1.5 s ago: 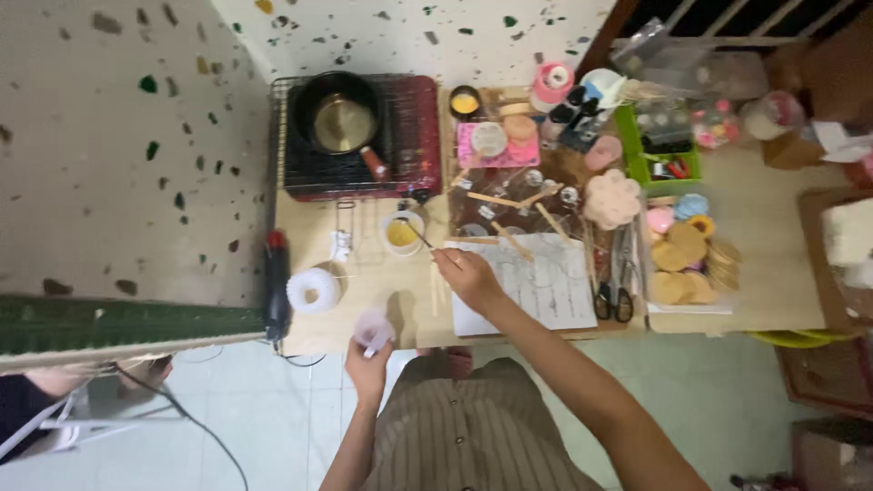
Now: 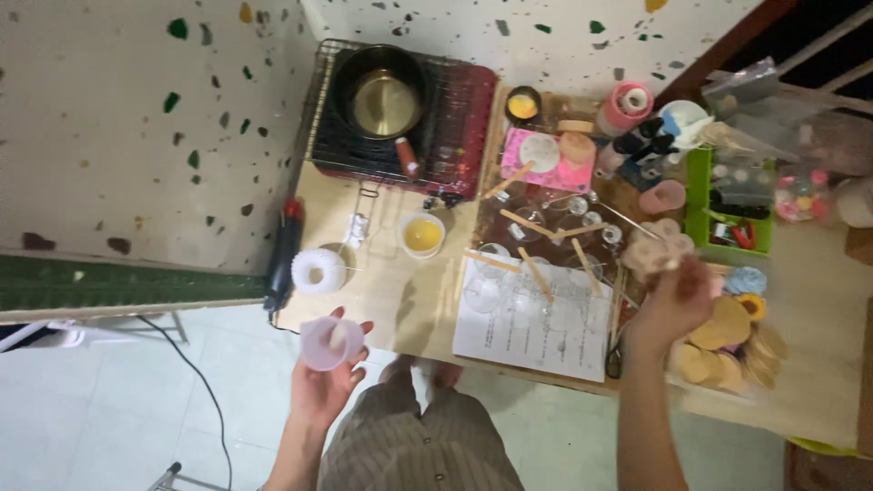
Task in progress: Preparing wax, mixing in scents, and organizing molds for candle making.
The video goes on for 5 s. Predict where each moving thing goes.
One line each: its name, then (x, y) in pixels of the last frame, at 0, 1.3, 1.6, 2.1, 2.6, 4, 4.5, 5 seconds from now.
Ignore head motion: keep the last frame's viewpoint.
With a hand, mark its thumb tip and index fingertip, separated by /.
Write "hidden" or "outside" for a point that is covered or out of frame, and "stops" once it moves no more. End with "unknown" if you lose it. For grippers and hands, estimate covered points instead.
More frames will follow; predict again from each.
small translucent pink pouring cup: (330, 342) (344, 270) (388, 265) (419, 267) (427, 260) (424, 260) (394, 270) (364, 289)
white measuring jug of yellow wax: (420, 235) (424, 252) (458, 269) (464, 264) (461, 248) (471, 250) (475, 258) (431, 252)
left hand: (316, 340)/(338, 310) (328, 262)/(360, 255) (364, 255)/(387, 254) (385, 256)/(414, 250) (394, 250)/(421, 243) (390, 249)/(420, 245) (361, 254)/(390, 247) (329, 267)/(362, 255)
right hand: (673, 264)/(680, 259) (410, 269)/(461, 243) (441, 297)/(508, 250) (462, 303)/(532, 239) (476, 292)/(530, 215) (477, 296)/(528, 218) (438, 289)/(469, 258) (406, 271)/(455, 249)

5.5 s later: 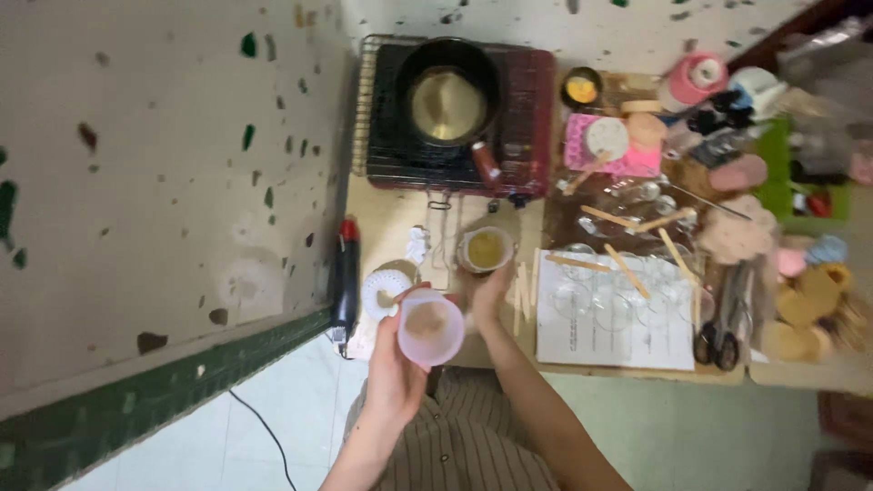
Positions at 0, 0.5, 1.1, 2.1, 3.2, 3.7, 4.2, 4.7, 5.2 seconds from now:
small translucent pink pouring cup: (430, 329) (449, 284) (573, 290) (699, 299) (678, 313) (677, 315) (679, 319) (669, 322) (668, 321)
long metal stirring spoon: (705, 199) (705, 199) (677, 206) outside (865, 374) (865, 381) (831, 362) (823, 364) (841, 368)
left hand: (397, 309)/(426, 288) (430, 266)/(463, 255) (557, 268)/(585, 256) (659, 266)/(679, 251) (639, 278)/(662, 265) (634, 280)/(662, 270) (637, 287)/(664, 277) (625, 289)/(654, 277) (626, 289)/(652, 277)
right hand: (465, 265)/(501, 245) (675, 325)/(683, 317) (712, 219)/(714, 221) outside outside outside outside outside outside

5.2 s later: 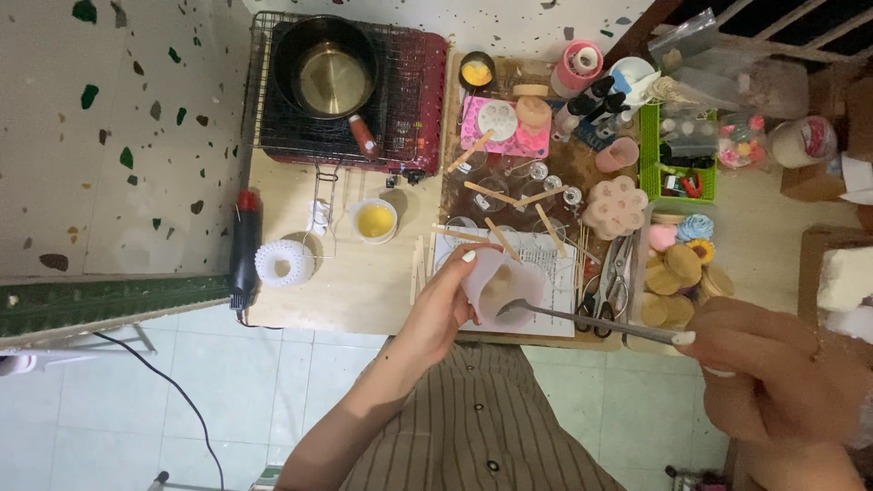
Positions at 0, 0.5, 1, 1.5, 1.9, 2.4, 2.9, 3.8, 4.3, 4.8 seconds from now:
small translucent pink pouring cup: (503, 291) (500, 284) (477, 267) (438, 267) (462, 300) (507, 284) (539, 279) (537, 279) (536, 279) (559, 275)
long metal stirring spoon: (596, 322) (598, 259) (623, 251) (644, 182) (603, 178) (620, 173) (644, 181) (620, 201) (593, 194) (582, 191)
left hand: (464, 260)/(494, 250) (468, 259)/(492, 252) (447, 245)/(469, 246) (414, 248)/(449, 242) (446, 276)/(473, 266) (492, 267)/(515, 255) (522, 258)/(546, 249) (519, 260)/(544, 252) (515, 260)/(540, 251) (527, 251)/(554, 241)
right hand: (713, 342)/(704, 337) (702, 214)/(684, 218) (724, 207)/(710, 216) (701, 200)/(692, 197) (602, 191)/(609, 179) (623, 195)/(629, 179) (668, 194)/(666, 186) (637, 209)/(631, 207) (630, 212)/(623, 207) (619, 205)/(615, 200)

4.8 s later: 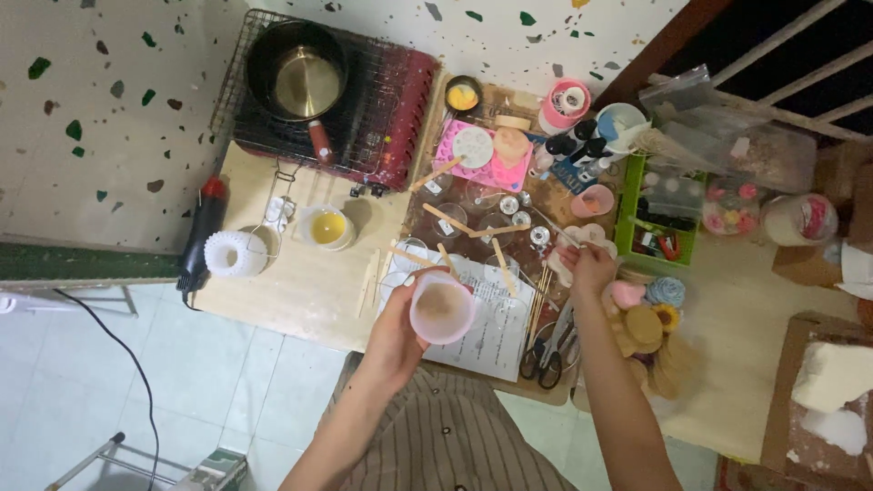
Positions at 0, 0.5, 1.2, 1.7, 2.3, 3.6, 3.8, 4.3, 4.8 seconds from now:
small translucent pink pouring cup: (442, 310) (453, 300) (507, 261) (460, 192) (457, 184) (475, 175) (483, 172) (533, 203) (567, 234)
long metal stirring spoon: (552, 225) (514, 206) stops
left hand: (410, 279)/(447, 274) (422, 289)/(460, 280) (373, 214)/(374, 205) (356, 226)/(362, 208) (344, 241)/(346, 232) (343, 248)/(345, 237) (343, 246)/(345, 236) (409, 179)/(408, 150) (420, 199)/(415, 182)
right hand: (585, 246)/(583, 240) (494, 317)/(518, 283) (477, 270)/(510, 241) (458, 213)/(473, 171) (459, 208)/(464, 166) (461, 194)/(478, 162) (468, 190)/(495, 152) (512, 217)/(540, 184) (547, 246)/(578, 226)

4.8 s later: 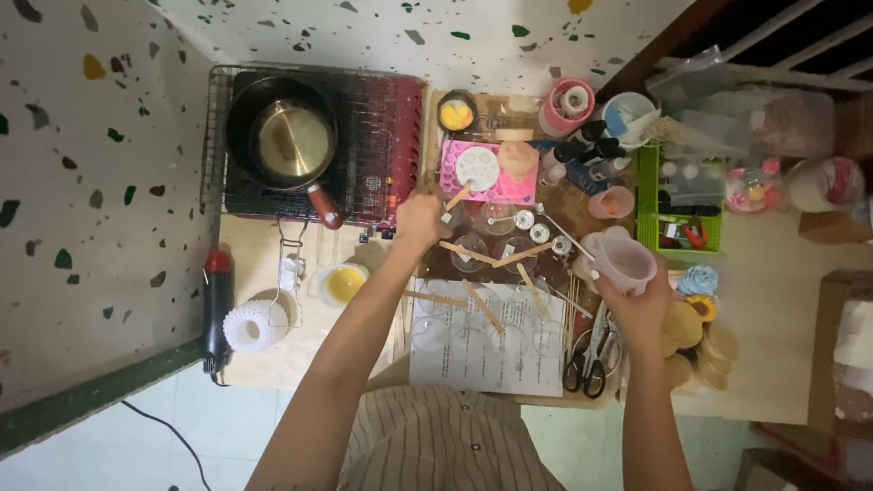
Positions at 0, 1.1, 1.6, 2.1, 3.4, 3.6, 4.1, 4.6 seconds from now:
small translucent pink pouring cup: (619, 261) (579, 247) (552, 227) (531, 267) (501, 289) (503, 290) (537, 292) (581, 312)
left hand: (447, 231)/(438, 213) (446, 233)/(435, 205) (425, 231)/(426, 203) (425, 268)/(428, 255) (410, 290)/(416, 276) (414, 289)/(419, 275) (447, 263)/(465, 238) (456, 277)/(477, 245)
right hand: (599, 276)/(630, 250) (567, 264)/(589, 232) (550, 250)/(564, 212) (526, 292)/(537, 252) (498, 309)/(509, 271) (497, 310)/(509, 274) (521, 305)/(546, 278) (560, 320)/(592, 303)

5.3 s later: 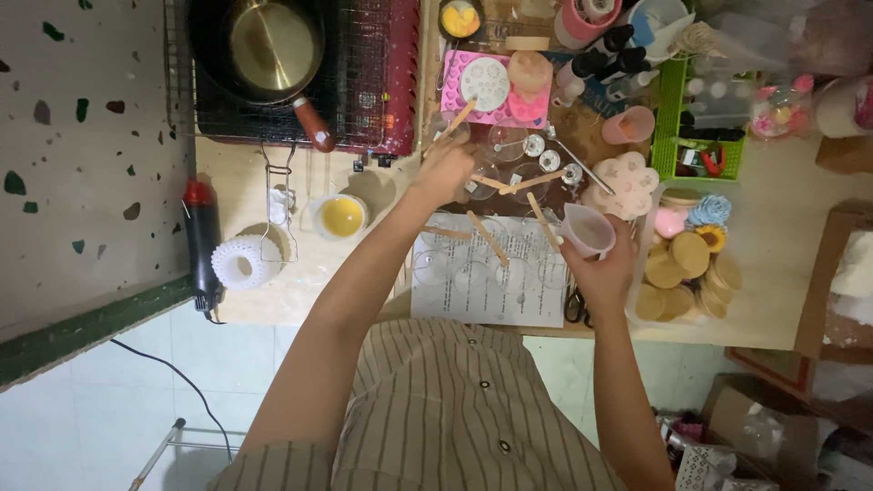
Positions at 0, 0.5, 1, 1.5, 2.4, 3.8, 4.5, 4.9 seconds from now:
small translucent pink pouring cup: (587, 230) (584, 217) (594, 226) (598, 226) (565, 212) (567, 200) stops
right hand: (565, 243)/(604, 218) (568, 235)/(595, 203) (575, 239)/(605, 209) (580, 240)/(612, 208) (556, 230)/(577, 196) (566, 223)/(574, 183) stops

